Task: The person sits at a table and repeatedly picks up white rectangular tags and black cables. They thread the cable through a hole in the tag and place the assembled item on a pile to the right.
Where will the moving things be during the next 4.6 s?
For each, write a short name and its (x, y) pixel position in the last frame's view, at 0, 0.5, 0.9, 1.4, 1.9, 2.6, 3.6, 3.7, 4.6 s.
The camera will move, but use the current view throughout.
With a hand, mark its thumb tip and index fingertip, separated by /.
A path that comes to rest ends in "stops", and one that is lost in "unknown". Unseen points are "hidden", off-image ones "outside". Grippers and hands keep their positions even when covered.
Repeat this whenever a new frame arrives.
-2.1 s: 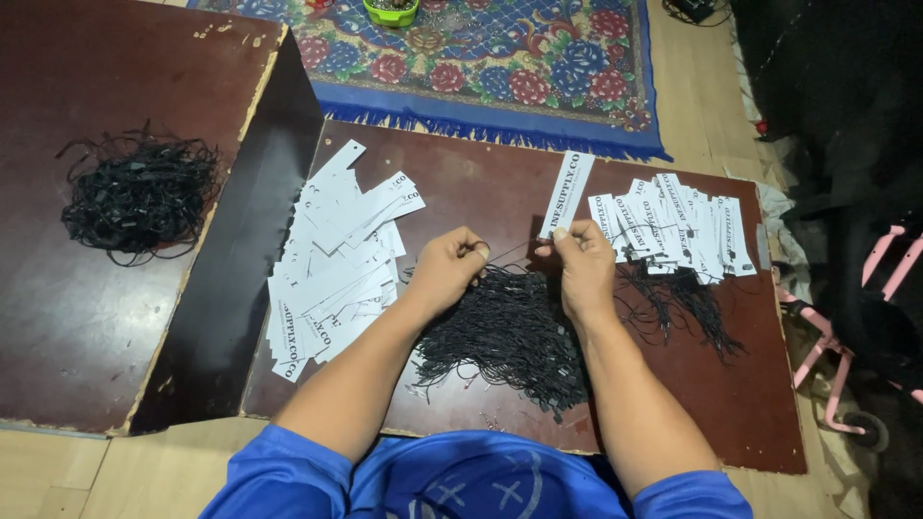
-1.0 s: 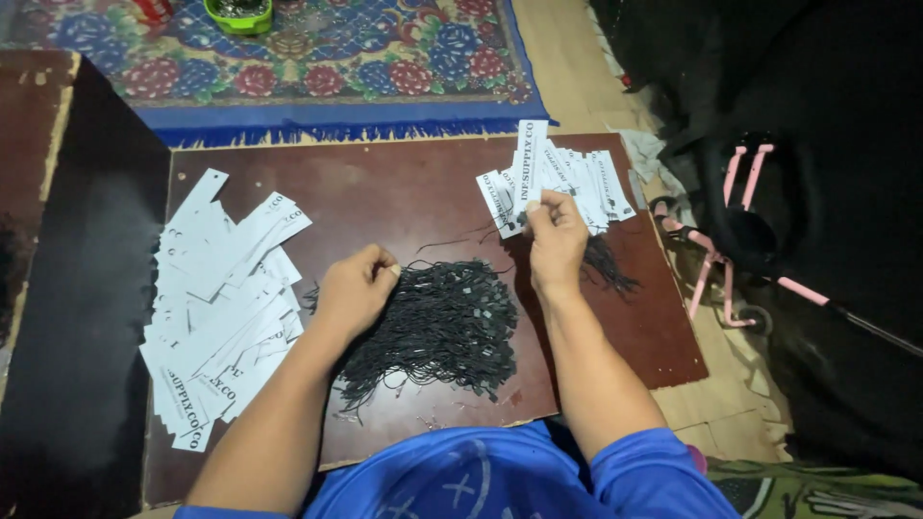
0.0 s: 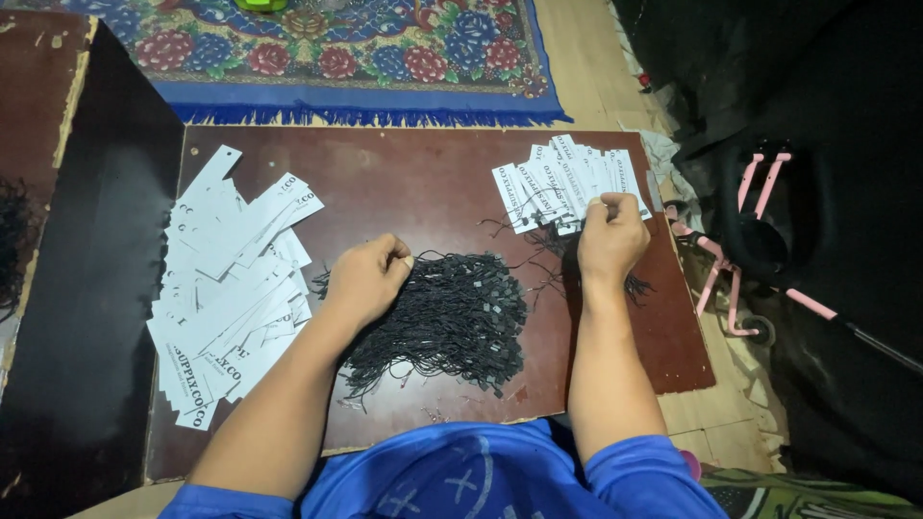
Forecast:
thin black cable: hidden hidden hidden hidden hidden (448, 255) (449, 256) (449, 252) (439, 237)
left hand: (404, 262)/(406, 259) (404, 263)/(407, 258) (405, 263)/(408, 259) (407, 262)/(410, 258) (406, 264)/(411, 258) (409, 264)/(411, 258) (432, 265)/(428, 269) (424, 260)/(423, 265) (388, 243)/(396, 239)
right hand: (598, 205)/(602, 201) (559, 206)/(554, 206) (495, 249)/(489, 242) (477, 247)/(475, 243) (465, 256)/(465, 252) (471, 250)/(477, 255) (466, 251)/(468, 246) (472, 244)/(470, 238) (494, 236)/(485, 232)

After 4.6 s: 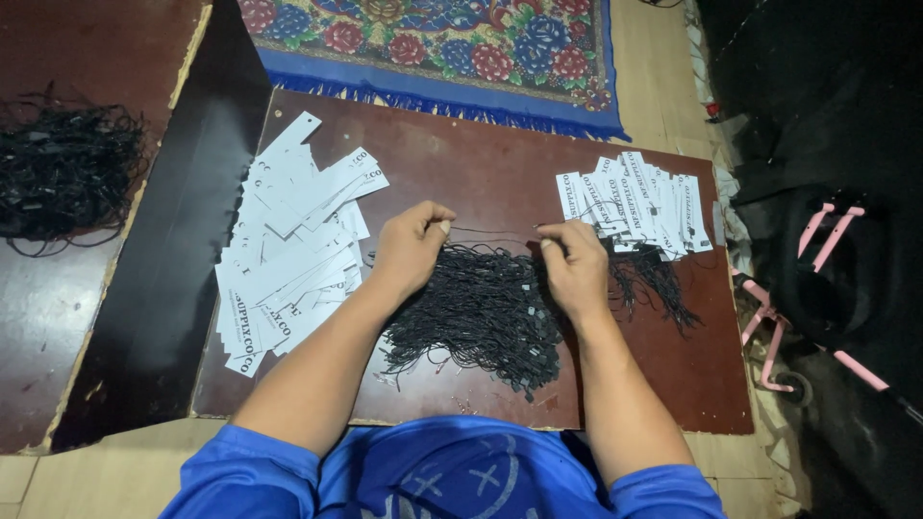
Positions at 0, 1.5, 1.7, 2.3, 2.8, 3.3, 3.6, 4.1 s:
thin black cable: (493, 232) (496, 248) stops
left hand: (444, 229)/(452, 227) (481, 255)/(481, 255) (494, 268)/(491, 239) (475, 244)/(475, 248) (483, 255)/(478, 257) (488, 263)/(481, 271) (487, 261)/(481, 273) (485, 255)/(482, 258)
right hand: (547, 241)/(538, 235) (509, 251)/(508, 254) (503, 256)/(503, 257) (510, 248)/(509, 249) (492, 264)/(492, 252) (490, 266)/(488, 264) (489, 268)/(487, 266) (506, 255)/(504, 258)

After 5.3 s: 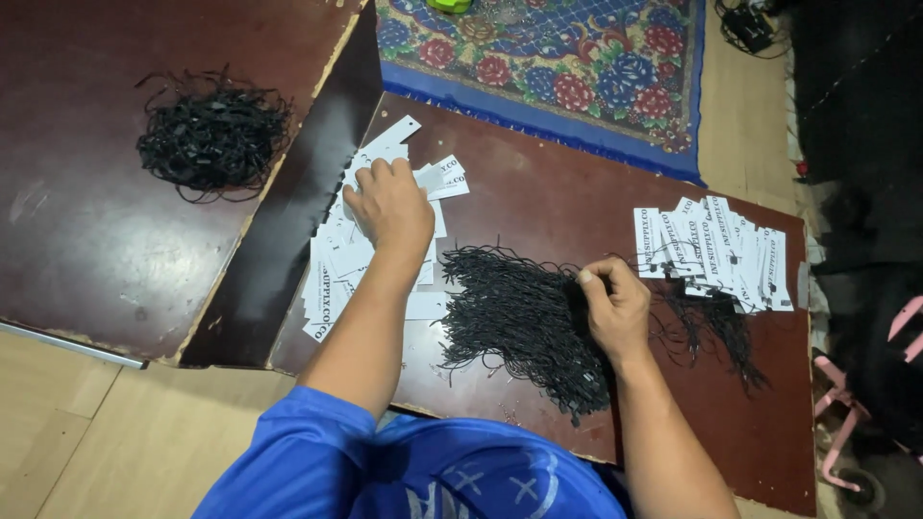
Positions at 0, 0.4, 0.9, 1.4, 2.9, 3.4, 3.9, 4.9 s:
white printed tag: (408, 182) (414, 177) (476, 188) (520, 232) (550, 280) (551, 274) (544, 280) (553, 293)
left hand: (416, 193)/(405, 181) (407, 177)/(409, 187) (471, 206)/(478, 185) (514, 245)/(525, 219) (554, 282)/(567, 244) (555, 291)/(559, 246) (549, 276)/(549, 260) (567, 292)/(578, 261)

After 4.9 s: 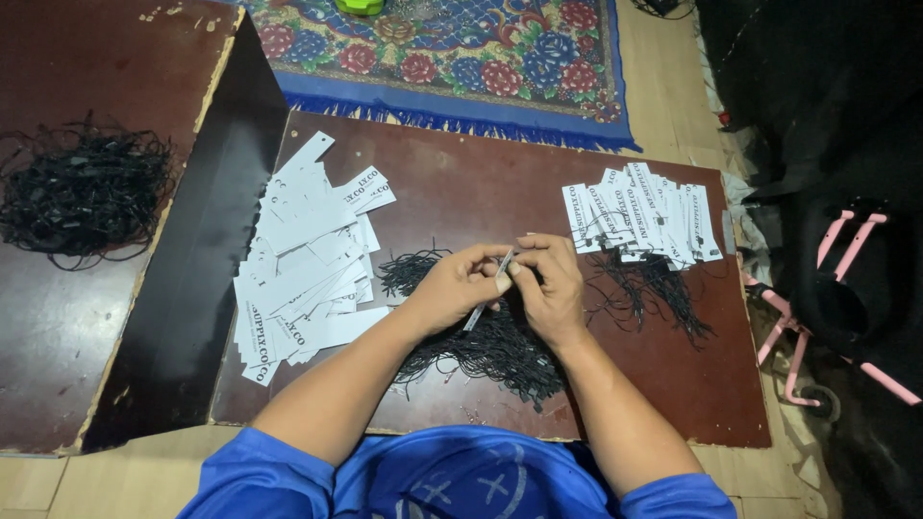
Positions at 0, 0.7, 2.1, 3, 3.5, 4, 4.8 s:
white printed tag: (489, 288) (486, 294) (485, 299) (512, 239) (518, 231) (527, 225) (531, 226)
thin black cable: (509, 265) (508, 266) (495, 265) (480, 250) (478, 248) (494, 258) (501, 260)
left hand: (506, 283)/(513, 251) (493, 260)/(510, 261) (483, 263)/(486, 272) (436, 219)/(434, 223) (428, 213)/(422, 214) (449, 258)/(444, 259) (469, 260)/(456, 269)
right hand: (514, 261)/(515, 265) (512, 266)/(513, 268) (499, 278)/(501, 275) (524, 259)/(525, 261) (530, 255)/(529, 260) stops

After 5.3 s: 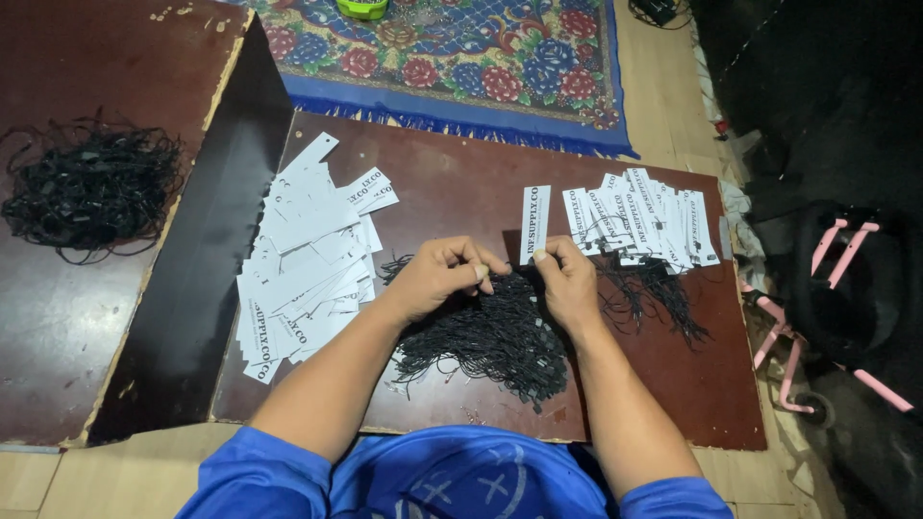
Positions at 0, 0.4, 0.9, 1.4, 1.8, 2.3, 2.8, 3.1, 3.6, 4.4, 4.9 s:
white printed tag: (535, 225) (537, 225) (559, 216) (605, 204) (667, 199) (712, 222) (704, 232) (695, 226) stops
thin black cable: (512, 267) (507, 263) (530, 264) (563, 246) (622, 255) (674, 277) (672, 285) (669, 281) hidden hidden hidden
left hand: (486, 271)/(478, 278) (483, 264)/(478, 269) (500, 298)/(498, 299) (490, 266)/(494, 258) (482, 262)/(486, 254) (479, 258)/(483, 251) (479, 259)/(482, 251) (478, 259)/(481, 250) (477, 259)/(479, 252) (485, 273)/(489, 259) (496, 291)/(498, 264)
right hand: (539, 253)/(537, 259) (538, 254)/(536, 261) (555, 248)/(550, 256) (591, 244)/(595, 248) (653, 240)/(667, 228) (722, 257)/(731, 250) (718, 265)/(723, 260) (704, 261)/(704, 256) (707, 255)/(713, 249) (523, 257)/(522, 253) (515, 264)/(520, 262)

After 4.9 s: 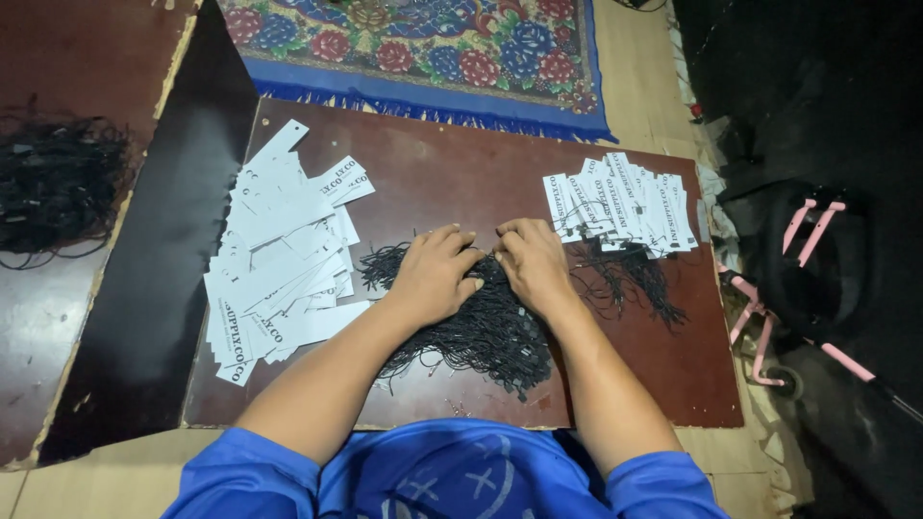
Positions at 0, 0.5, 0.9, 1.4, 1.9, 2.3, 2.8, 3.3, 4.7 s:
left hand: (479, 282)/(480, 255) (493, 270)/(498, 242) (494, 262)/(494, 228) (484, 254)/(480, 254) (482, 252)/(481, 256) (481, 251)/(484, 255) (474, 246)/(477, 252) (486, 258)/(484, 260) (497, 263)/(494, 262)

